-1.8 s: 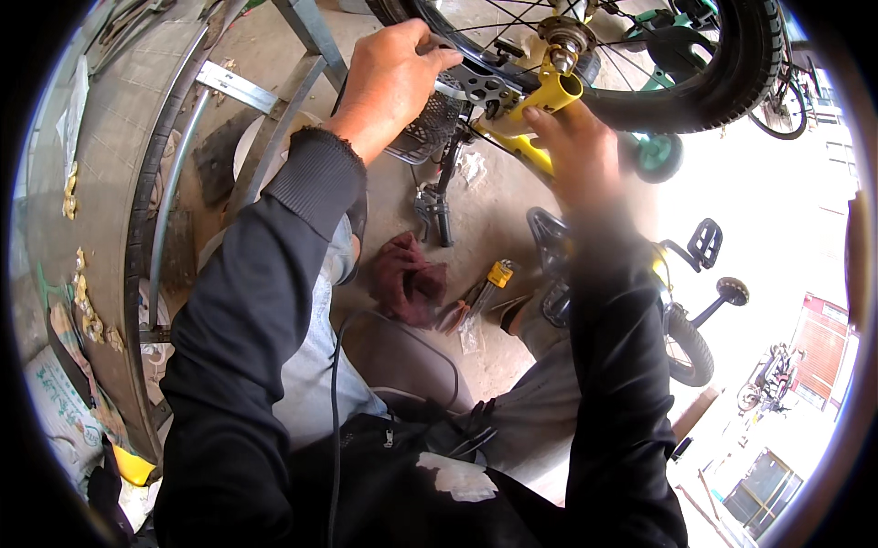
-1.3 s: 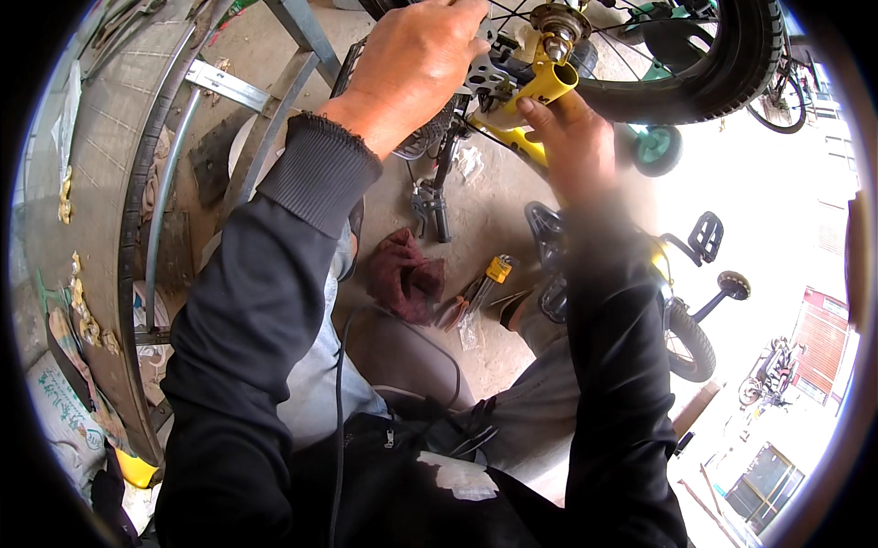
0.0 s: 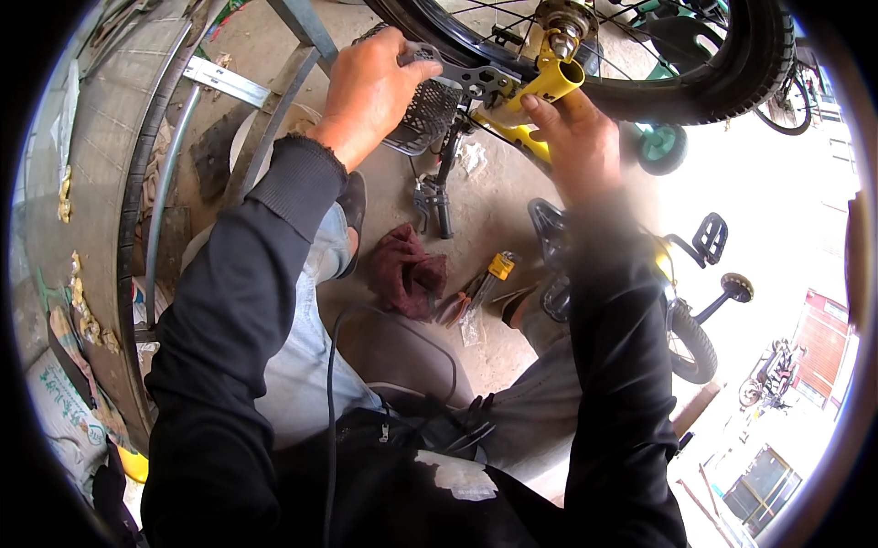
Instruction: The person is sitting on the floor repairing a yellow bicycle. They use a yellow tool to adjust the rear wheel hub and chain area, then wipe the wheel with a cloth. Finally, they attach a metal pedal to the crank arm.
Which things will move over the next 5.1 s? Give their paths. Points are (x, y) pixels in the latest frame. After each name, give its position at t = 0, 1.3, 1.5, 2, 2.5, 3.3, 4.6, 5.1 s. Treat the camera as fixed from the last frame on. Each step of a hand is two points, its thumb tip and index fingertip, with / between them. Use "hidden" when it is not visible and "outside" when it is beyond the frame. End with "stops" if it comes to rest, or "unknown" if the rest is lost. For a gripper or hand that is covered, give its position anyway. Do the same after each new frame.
flat metal multi-hole wrench: (466, 78) (466, 70) (465, 65) (459, 57) (450, 89) (463, 113) (462, 78) (464, 72)
left hand: (435, 66)/(406, 61) (446, 50)/(425, 34) (445, 42)/(421, 29) (440, 46)/(415, 31) (420, 68)/(418, 71) (444, 89)/(435, 102) (427, 88)/(417, 84) (432, 73)/(416, 62)
right hand: (524, 100)/(532, 87) (525, 97)/(534, 86) (526, 97)/(535, 86) (526, 98)/(535, 87) (521, 101)/(534, 94) (499, 125)/(503, 119) (541, 109)/(543, 109) (538, 113)/(537, 115)

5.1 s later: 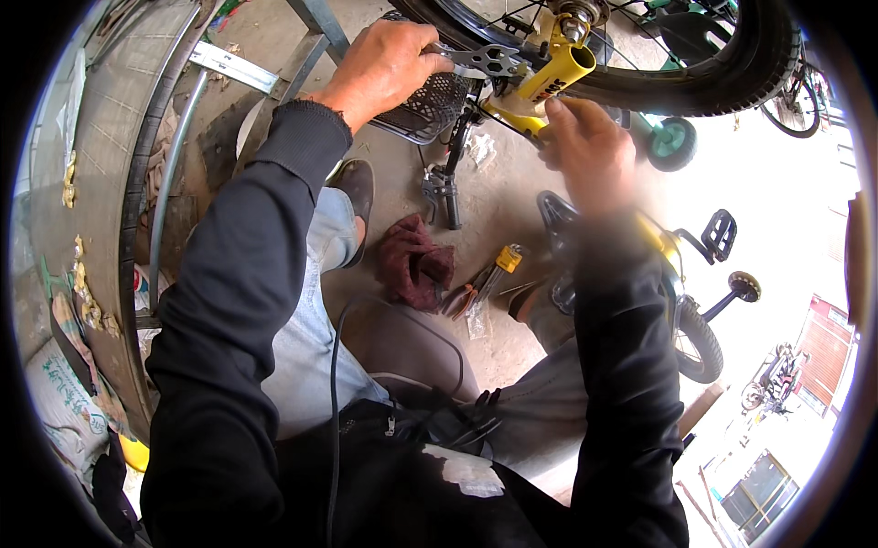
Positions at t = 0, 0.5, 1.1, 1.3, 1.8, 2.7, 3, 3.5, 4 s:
left hand: (444, 61)/(428, 50) (455, 79)/(436, 72) (464, 87)/(447, 80) (464, 85)/(446, 79) (464, 80)/(440, 72) (460, 77)/(438, 70) (454, 74)/(442, 66) (465, 74)/(449, 78) (464, 72)/(448, 75)
right hand: (550, 102)/(549, 105) (556, 92)/(562, 94) (548, 98)/(565, 90) (549, 94)/(560, 87) (547, 95)/(561, 88) (542, 94)/(558, 82) (539, 93)/(555, 78) (535, 92)/(555, 81) (524, 99)/(544, 90)

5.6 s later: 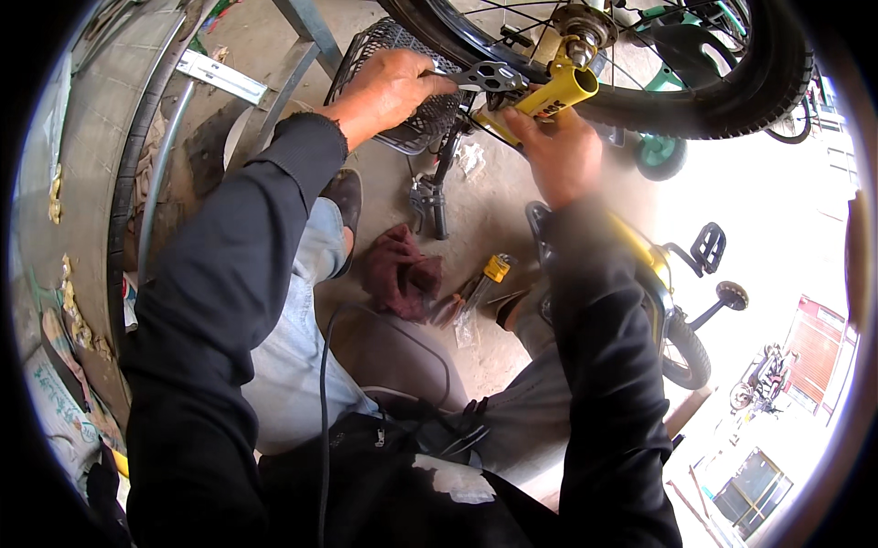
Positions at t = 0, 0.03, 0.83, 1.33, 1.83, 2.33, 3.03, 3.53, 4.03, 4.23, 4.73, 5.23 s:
left hand: (442, 81)/(435, 84) (442, 81)/(434, 84) (448, 88)/(436, 89) (454, 90)/(445, 98) (453, 88)/(444, 93) (455, 87)/(443, 92) (438, 92)/(455, 90) (434, 84)/(447, 79) (451, 83)/(440, 88) (453, 83)/(438, 87) (455, 91)/(445, 97) (474, 112)/(468, 117)
right hand: (505, 114)/(524, 105) (506, 115)/(524, 107) (508, 116)/(524, 107) (505, 116)/(530, 83) (503, 117)/(518, 87) (506, 117)/(517, 83) (510, 114)/(519, 84) (511, 114)/(522, 87) (506, 114)/(515, 85) stops

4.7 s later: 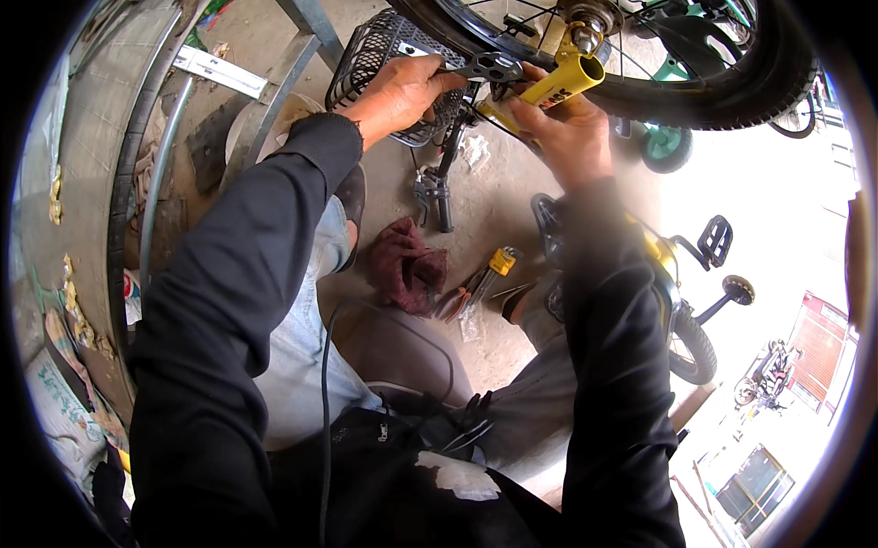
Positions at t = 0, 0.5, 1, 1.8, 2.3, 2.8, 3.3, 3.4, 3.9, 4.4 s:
flat metal multi-hole wrench: (479, 70) (488, 83) (489, 84) (483, 75) (483, 76) (484, 90) (493, 93) (497, 96) (502, 93) (501, 88)
left hand: (462, 82)/(452, 88) (481, 104)/(475, 109) (483, 105)/(482, 113) (452, 91)/(453, 84) (444, 98)/(460, 92) (473, 114)/(475, 108) (453, 80)/(465, 71) (475, 67)/(505, 54) (482, 69)/(524, 57) (479, 68)/(518, 51)
right hand: (514, 106)/(521, 75) (514, 105)/(519, 73) (513, 106)/(521, 74) (512, 106)/(522, 75) (523, 112)/(547, 110) (461, 125)/(484, 115) (446, 118)/(477, 110) (445, 115)/(478, 107) (453, 106)/(466, 104) (488, 119)/(479, 118)

